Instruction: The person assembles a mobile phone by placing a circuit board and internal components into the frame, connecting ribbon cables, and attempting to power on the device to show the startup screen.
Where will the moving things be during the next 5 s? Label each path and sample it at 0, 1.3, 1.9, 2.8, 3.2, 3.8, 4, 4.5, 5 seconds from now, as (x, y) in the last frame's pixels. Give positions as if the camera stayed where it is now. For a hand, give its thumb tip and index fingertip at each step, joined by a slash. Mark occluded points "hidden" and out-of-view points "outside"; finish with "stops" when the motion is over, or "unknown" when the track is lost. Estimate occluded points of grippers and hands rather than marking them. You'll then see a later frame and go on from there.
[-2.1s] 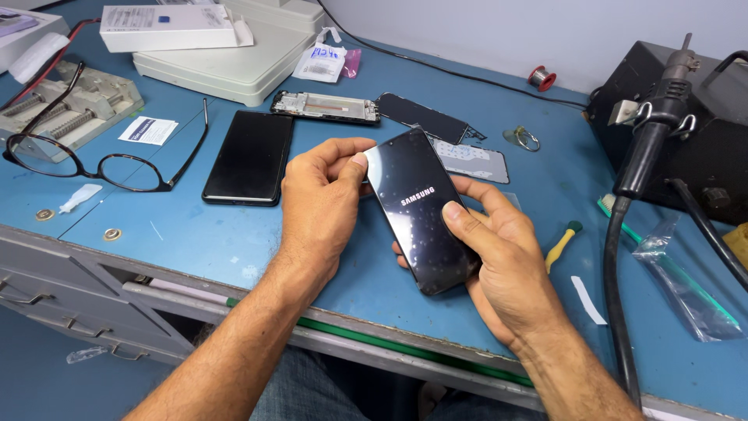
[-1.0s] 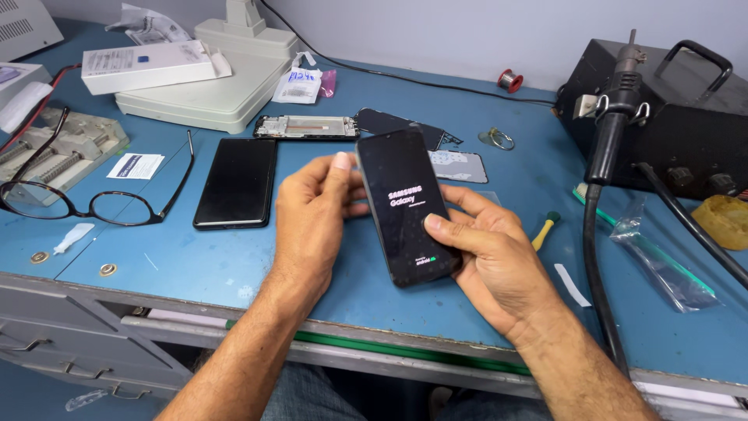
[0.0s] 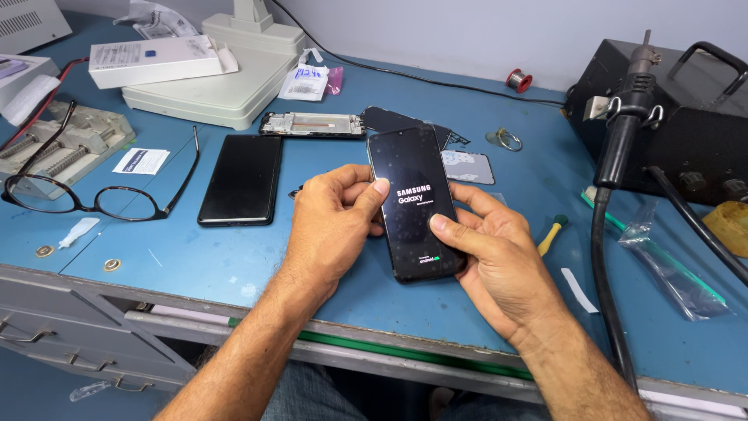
black Samsung Galaxy phone without back cover: (416, 203) (415, 206) (411, 207) (410, 219) (414, 223) (410, 216) stops
left hand: (387, 183)/(393, 178) (386, 184)/(391, 185) (384, 185)/(388, 179) (383, 195)/(387, 192) (385, 201)/(389, 199) (380, 193)/(385, 193) stops
right hand: (439, 217)/(428, 191) (449, 232)/(425, 192) (445, 231)/(421, 193) (443, 243)/(416, 206) (447, 250)/(419, 212) (444, 239)/(416, 202) stops

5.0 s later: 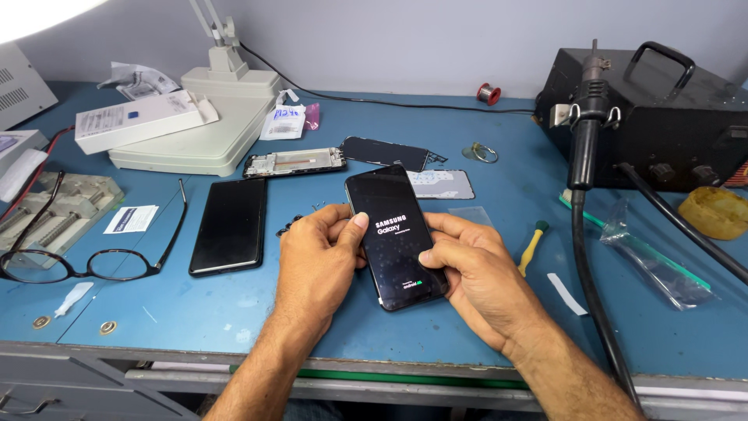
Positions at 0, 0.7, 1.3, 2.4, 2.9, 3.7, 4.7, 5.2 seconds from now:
right hand: (427, 255)/(400, 225) (428, 254)/(401, 224) (433, 253)/(404, 224) (430, 251)/(400, 223) (430, 252)/(403, 224) (431, 253)/(403, 224) (428, 273)/(399, 223) (426, 277)/(397, 227)

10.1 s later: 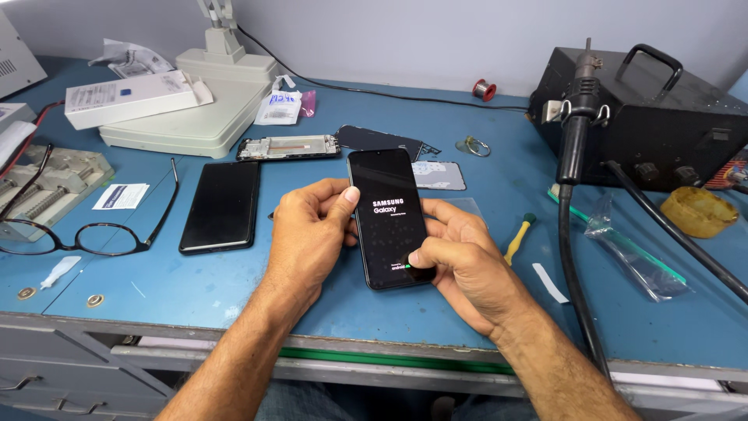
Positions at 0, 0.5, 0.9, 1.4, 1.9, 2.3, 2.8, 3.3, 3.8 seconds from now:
right hand: (416, 256)/(394, 210) (416, 258)/(395, 213) (419, 261)/(396, 217) (418, 256)/(396, 216) (423, 242)/(397, 215) (420, 252)/(396, 213) (425, 235)/(396, 212) stops

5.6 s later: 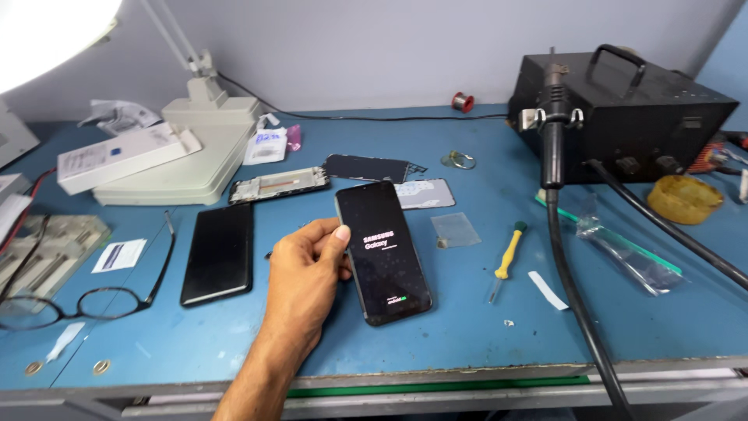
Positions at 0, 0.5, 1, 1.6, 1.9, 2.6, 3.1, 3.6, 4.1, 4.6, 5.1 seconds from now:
black Samsung Galaxy phone without back cover: (383, 250) (383, 251) (385, 250) (386, 250) (386, 250) (371, 233) (355, 229) (354, 225) (354, 236) (366, 249) (367, 246)
left hand: (348, 229)/(359, 228) (349, 231)/(361, 225) (351, 227)/(362, 222) (352, 226)/(362, 221) (350, 227)/(362, 222) (347, 226)/(352, 213) (378, 269)/(347, 196) (358, 247)/(357, 197) (319, 209)/(347, 205) (358, 249)/(358, 221) (361, 262)/(373, 212)

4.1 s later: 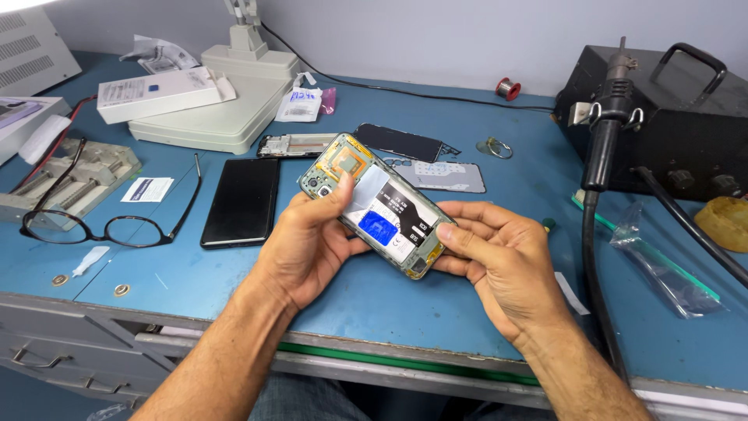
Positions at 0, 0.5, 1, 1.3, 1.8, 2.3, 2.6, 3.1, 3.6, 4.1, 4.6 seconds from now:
black Samsung Galaxy phone without back cover: (376, 207) (387, 221) (389, 218) (390, 214) (411, 191) (410, 210) (412, 209) (414, 209) (414, 208) (411, 208) (411, 213)
left hand: (345, 173)/(372, 175) (380, 219)/(382, 193) (383, 232)/(399, 184) (380, 219)/(393, 182) (387, 209)/(377, 168) (378, 211)/(373, 163) (378, 211)/(371, 160) (380, 212)/(373, 161) (382, 213)/(372, 157) (379, 211)/(375, 158) (382, 212)/(391, 189)
right hand: (448, 225)/(435, 211) (447, 221)/(435, 240) (451, 219)/(435, 236) (410, 252)/(409, 209) (453, 210)/(405, 198) (440, 263)/(396, 224) (438, 216)/(396, 219) (433, 232)/(401, 223) (423, 249)/(400, 230) (424, 253)/(396, 228) (422, 236)/(395, 239)

